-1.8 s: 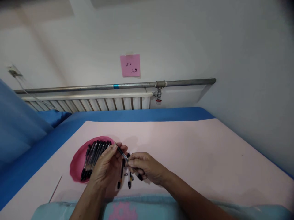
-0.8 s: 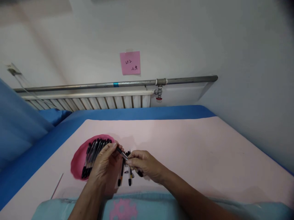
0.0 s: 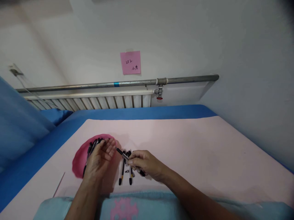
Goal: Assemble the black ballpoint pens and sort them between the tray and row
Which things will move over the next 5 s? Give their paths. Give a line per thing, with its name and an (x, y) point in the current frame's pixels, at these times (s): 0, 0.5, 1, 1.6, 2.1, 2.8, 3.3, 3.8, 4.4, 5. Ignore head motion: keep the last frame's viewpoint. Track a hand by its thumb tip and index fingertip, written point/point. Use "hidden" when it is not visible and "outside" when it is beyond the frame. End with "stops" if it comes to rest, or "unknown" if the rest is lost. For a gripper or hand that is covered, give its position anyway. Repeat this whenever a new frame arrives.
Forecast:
black pen with clear barrel: (130, 161) (131, 159) (140, 164) (137, 168) (143, 167) (143, 167) (142, 167) (137, 167) (140, 169) (142, 171)
black ink refill: hidden hidden (103, 148) (111, 152) (135, 168) (149, 163) (144, 168) (139, 168) hidden hidden
left hand: (106, 142)/(107, 140) (120, 144)/(119, 144) (94, 140)/(91, 142) (106, 141)/(104, 142) (129, 149)/(127, 151) (128, 148)/(129, 150) (127, 148)/(129, 150) (127, 148)/(129, 150) (124, 147)/(126, 148) (125, 145)/(135, 149)
right hand: (129, 162)/(131, 164) (131, 159)/(131, 161) (137, 162)/(138, 165) (136, 162)/(138, 163) (135, 161)/(132, 164) (147, 159)/(150, 165) (143, 164)/(142, 163) (138, 167)/(138, 167) unknown

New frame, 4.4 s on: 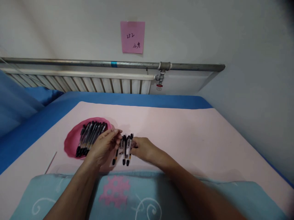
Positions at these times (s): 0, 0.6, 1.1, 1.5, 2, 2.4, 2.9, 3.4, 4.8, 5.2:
black ink refill: hidden hidden (140, 151) (140, 151) (140, 151) (140, 151) (136, 150) (133, 148) stops
pen cap with black clip: hidden hidden (140, 135) (139, 137) (143, 138) (145, 139) hidden hidden (135, 142) (135, 143)
small metal pen tip: hidden (127, 142) (134, 141) hidden hidden hidden hidden hidden (135, 155) (135, 155)
left hand: (120, 130)/(122, 131) (121, 127)/(131, 132) (118, 126)/(129, 130) (108, 123)/(117, 125) (110, 125)/(118, 128) (113, 127)/(118, 130) (123, 150)/(122, 151) (127, 153)/(127, 153) (128, 153)/(128, 153) (128, 153)/(130, 153)

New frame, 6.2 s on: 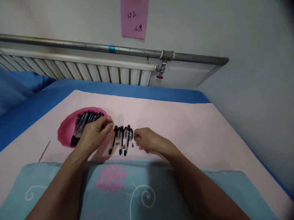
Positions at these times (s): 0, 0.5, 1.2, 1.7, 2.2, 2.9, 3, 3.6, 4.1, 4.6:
black pen with clear barrel: hidden hidden hidden hidden hidden hidden hidden hidden (92, 115) (128, 126)
pen cap with black clip: hidden hidden hidden hidden hidden hidden hidden hidden (98, 107) (139, 117)
left hand: (112, 124)/(112, 125) (112, 130)/(109, 128) (123, 148)/(128, 134) (122, 148)/(128, 132) (122, 148)/(128, 131) (83, 118)/(82, 119) (86, 120)/(85, 121) (96, 125)/(91, 121) (95, 117)/(94, 120) (127, 131)/(129, 133)
right hand: (137, 139)/(135, 142) (134, 142)/(133, 143) (134, 143)/(133, 143) (134, 142)/(133, 143) (134, 142)/(134, 142) (138, 139)/(136, 141) (139, 136)/(137, 138) (141, 134)/(138, 134) (139, 132)/(137, 133) (143, 110)/(141, 115)

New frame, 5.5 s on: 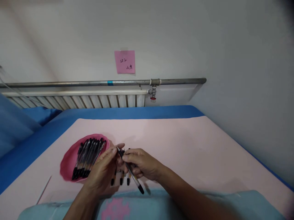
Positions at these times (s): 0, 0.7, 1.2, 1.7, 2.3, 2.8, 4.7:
black pen with clear barrel: (130, 170) (120, 164) (120, 163) (121, 161) (120, 163) (122, 162) (139, 163)
black ink refill: hidden hidden hidden hidden hidden (115, 157) (104, 152)
left hand: (117, 149)/(123, 145) (107, 144)/(107, 149) (106, 144)/(109, 145) (107, 145)/(110, 143) (105, 144)/(104, 148) (98, 142)/(100, 144) (89, 143)/(91, 143)
right hand: (123, 156)/(121, 161) (120, 170)/(124, 171) (122, 169)/(124, 170) (121, 168)/(124, 169) (120, 169)/(123, 170) (123, 168)/(126, 169) (139, 167)/(140, 163)

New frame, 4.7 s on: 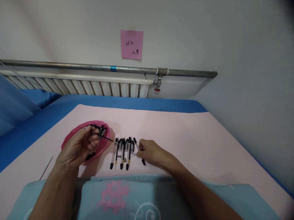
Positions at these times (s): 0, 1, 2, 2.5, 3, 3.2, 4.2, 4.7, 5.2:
black ink refill: (106, 138) (142, 150) (136, 153) stops
pen cap with black clip: hidden hidden hidden (136, 146) (143, 145) (142, 146) (141, 150) (139, 148) (139, 148)
left hand: (91, 128)/(93, 128) (111, 134)/(112, 134) (113, 135)/(114, 137) (129, 144)/(131, 151) (123, 140)/(130, 147) (118, 137)/(123, 142) (119, 138)/(124, 143) (109, 133)/(112, 135) (98, 136)/(94, 138)
right hand: (139, 154)/(140, 151) (142, 149)/(143, 151) (138, 158)/(138, 157) (130, 148)/(125, 147) (138, 148)/(137, 152) (141, 156)/(144, 161) (144, 148)/(140, 145) (144, 142)/(141, 142) (145, 138)/(143, 139)

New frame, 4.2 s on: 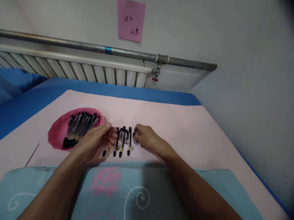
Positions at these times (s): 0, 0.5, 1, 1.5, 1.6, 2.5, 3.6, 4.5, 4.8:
black pen with clear barrel: hidden hidden hidden (108, 127) (120, 133) (114, 138) (114, 137) (115, 139) (114, 140)
left hand: (112, 125)/(117, 131) (101, 119)/(104, 122) (89, 124)/(86, 126) (108, 125)/(109, 128) (120, 134)/(120, 137) (101, 118)/(108, 116) (99, 119)/(104, 118) (101, 120)/(104, 117) (97, 117)/(98, 120)
right hand: (138, 136)/(135, 134) (138, 131)/(135, 131) (140, 127)/(137, 128) (129, 120)/(124, 121) (129, 118)/(125, 119) (118, 140)/(117, 144) (115, 142)/(116, 144) (115, 142)/(118, 143) (114, 146)/(115, 145)

